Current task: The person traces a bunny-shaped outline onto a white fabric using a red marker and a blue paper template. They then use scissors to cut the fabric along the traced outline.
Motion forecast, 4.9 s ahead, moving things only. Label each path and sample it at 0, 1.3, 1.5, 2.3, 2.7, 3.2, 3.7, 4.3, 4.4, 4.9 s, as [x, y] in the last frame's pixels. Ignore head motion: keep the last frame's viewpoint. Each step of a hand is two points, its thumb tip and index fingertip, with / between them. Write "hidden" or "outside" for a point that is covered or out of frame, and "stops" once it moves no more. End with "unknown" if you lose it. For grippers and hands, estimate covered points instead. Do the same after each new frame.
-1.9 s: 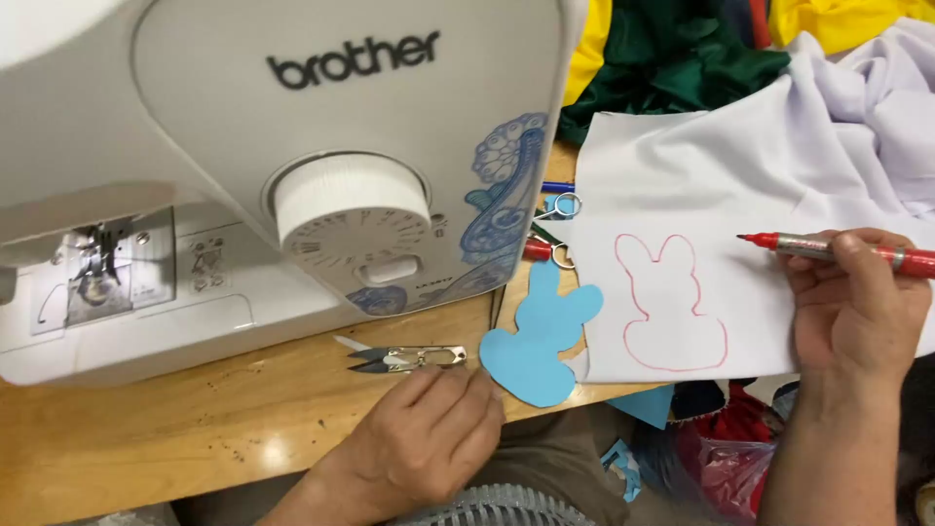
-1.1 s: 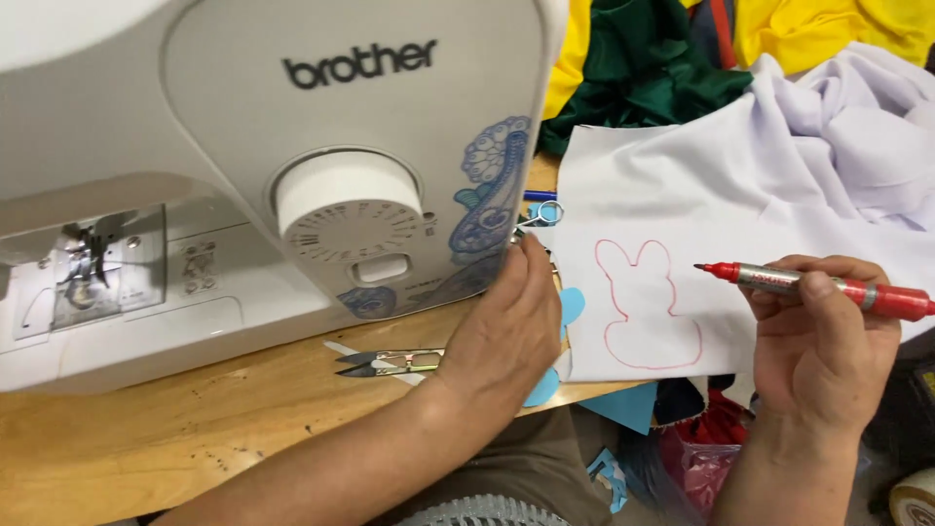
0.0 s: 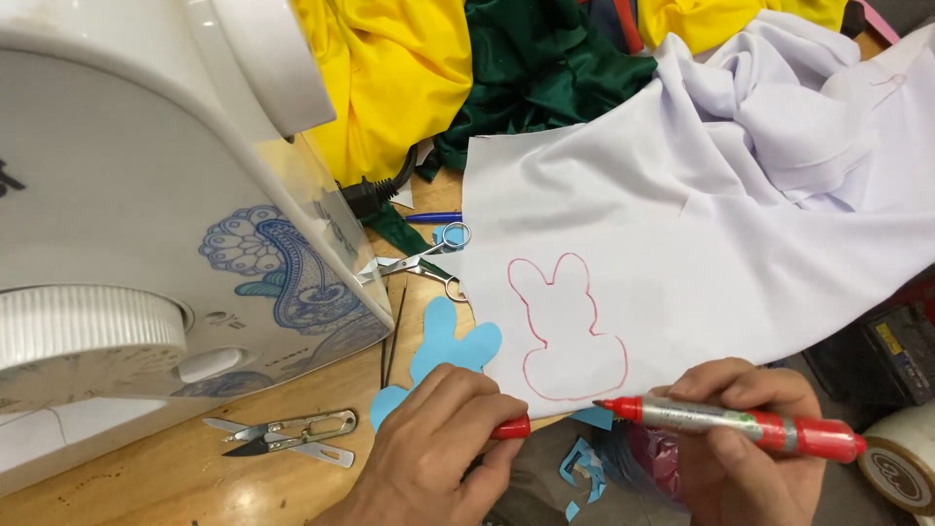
red marker: [730, 424] [632, 331] [639, 324] [615, 322] [613, 321] [613, 321] [617, 323] stops
red marker cap: [508, 428] [448, 311] stops
left hand: [519, 430]/[521, 414] [443, 347]/[446, 324] [427, 412]/[426, 415] [488, 316]/[510, 280] [482, 317]/[506, 281] [483, 320]/[506, 284] [481, 313]/[505, 282] [480, 315]/[504, 283] [480, 316]/[506, 283] [477, 322]/[504, 284]
right hand: [718, 439]/[731, 402] [608, 337]/[633, 320] [611, 326]/[642, 313] [591, 327]/[614, 313] [590, 325]/[612, 312] [590, 325]/[613, 310] [593, 328]/[617, 312] [594, 330]/[619, 314] [594, 330]/[616, 313] [601, 336]/[623, 316]

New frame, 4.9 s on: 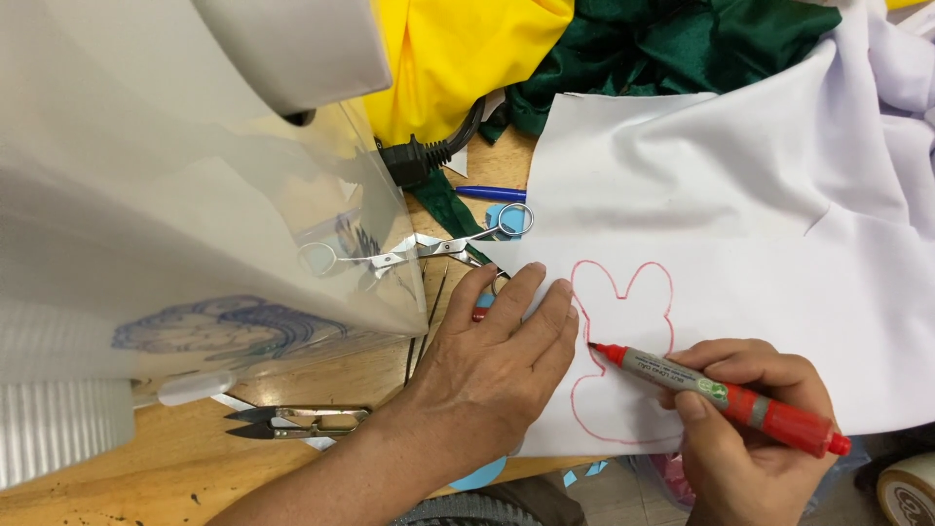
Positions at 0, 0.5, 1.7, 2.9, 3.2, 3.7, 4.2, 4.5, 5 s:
red marker: [719, 394] [709, 393] [711, 393] [731, 406] [732, 396] [734, 408] [846, 393] [819, 383] [810, 378]
left hand: [526, 350]/[569, 310] [528, 348]/[568, 313] [528, 349]/[569, 312] [529, 348]/[569, 311] [529, 345]/[568, 310] [526, 345]/[568, 311] [562, 358]/[602, 322] [596, 345]/[661, 314] [601, 335]/[668, 303]
right hand: [684, 398]/[719, 380] [674, 392]/[707, 377] [678, 395]/[710, 379] [702, 416]/[729, 389] [698, 404]/[734, 384] [700, 421]/[729, 395] [807, 391]/[857, 380] [784, 382]/[824, 370] [773, 375]/[815, 363]

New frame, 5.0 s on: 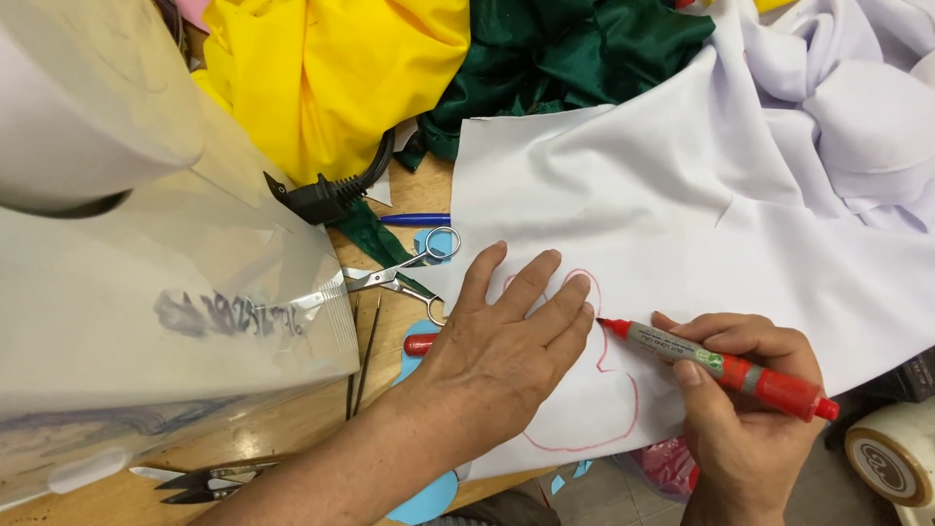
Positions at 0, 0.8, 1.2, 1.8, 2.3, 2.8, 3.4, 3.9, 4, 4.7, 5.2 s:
red marker: [716, 364] [728, 370] [725, 367] [731, 372] [738, 381] [737, 387] [736, 385] [733, 390] [734, 389] [636, 359] [623, 364]
left hand: [528, 346]/[585, 307] [537, 347]/[586, 305] [537, 347]/[588, 305] [537, 348]/[587, 306] [539, 345]/[586, 305] [540, 342]/[587, 307] [539, 346]/[588, 305] [514, 476]/[485, 508] [498, 487]/[476, 508] [478, 434]/[501, 367] [474, 428]/[500, 369]
right hand: [683, 365]/[719, 349] [694, 368]/[729, 353] [693, 368]/[727, 353] [698, 370]/[732, 356] [707, 382]/[737, 363] [706, 391]/[734, 368] [706, 383]/[731, 366] [705, 391]/[727, 377] [707, 390]/[727, 375] [606, 365]/[630, 344] [592, 372]/[616, 347]

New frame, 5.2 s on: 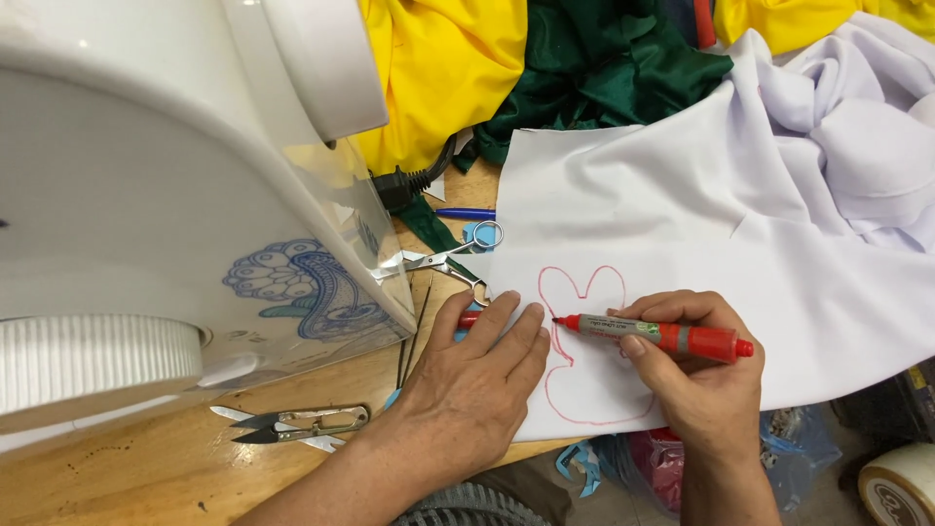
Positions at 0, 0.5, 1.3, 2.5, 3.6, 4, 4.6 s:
red marker: [653, 335] [653, 338] [660, 335] [659, 334] [659, 336] [650, 339] [669, 351]
right hand: [625, 341]/[647, 320] [624, 344]/[649, 326] [633, 339]/[657, 323] [632, 338]/[659, 321] [630, 342]/[658, 323] [624, 346]/[650, 326] [642, 354]/[661, 339]

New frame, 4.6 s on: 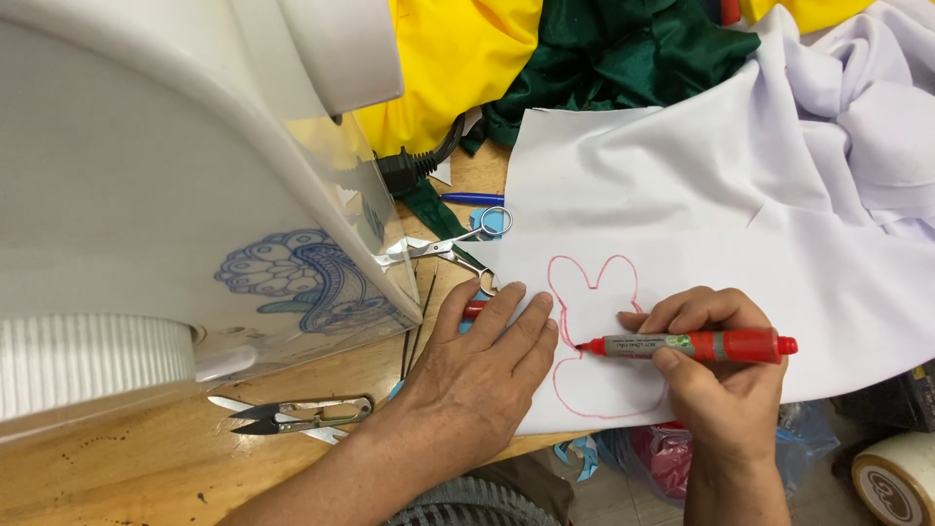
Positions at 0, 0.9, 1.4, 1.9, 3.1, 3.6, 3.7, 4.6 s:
red marker: [687, 346] [834, 367] [789, 378] [785, 379] [800, 384] [801, 388] [803, 392] [824, 381]
left hand: [524, 372]/[554, 323] [532, 369]/[552, 337] [543, 414]/[549, 388] [558, 410]/[561, 385] [559, 411]/[557, 388] [556, 411]/[556, 389] [555, 410]/[555, 388] [527, 435]/[523, 425]
right hand: [658, 350]/[679, 334] [820, 382]/[847, 353] [765, 381]/[792, 362] [759, 378]/[784, 366] [773, 387]/[799, 371] [772, 391]/[800, 373] [773, 393]/[798, 377] [806, 376]/[830, 371]

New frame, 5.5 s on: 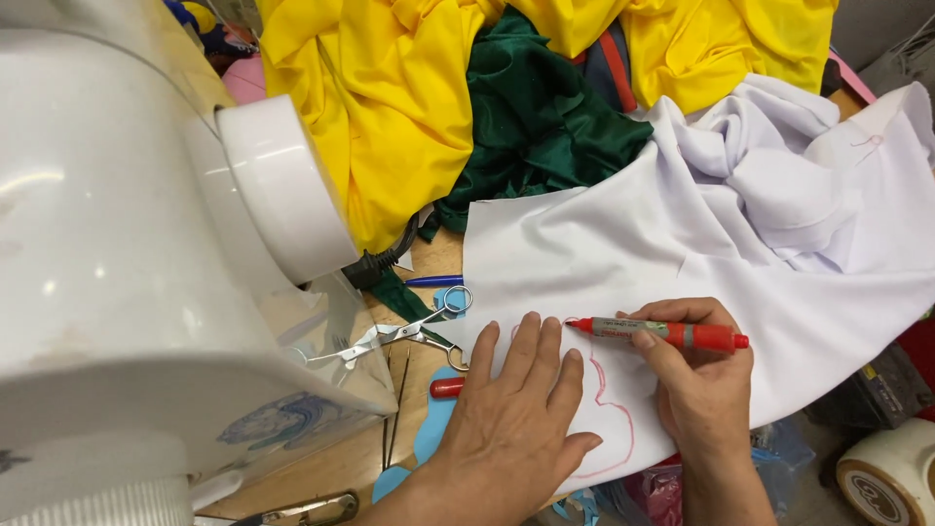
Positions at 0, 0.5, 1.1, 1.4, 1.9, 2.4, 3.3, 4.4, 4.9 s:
red marker: [657, 332] [656, 327] [660, 323] [659, 325] [661, 322] [663, 324] [683, 334] [659, 327] [669, 328]
right hand: [639, 335]/[656, 317] [636, 331]/[656, 313] [642, 325]/[661, 308] [640, 331]/[661, 313] [642, 325]/[663, 308] [643, 327]/[666, 310] [664, 337]/[686, 321] [638, 329]/[660, 314] [648, 329]/[673, 316]

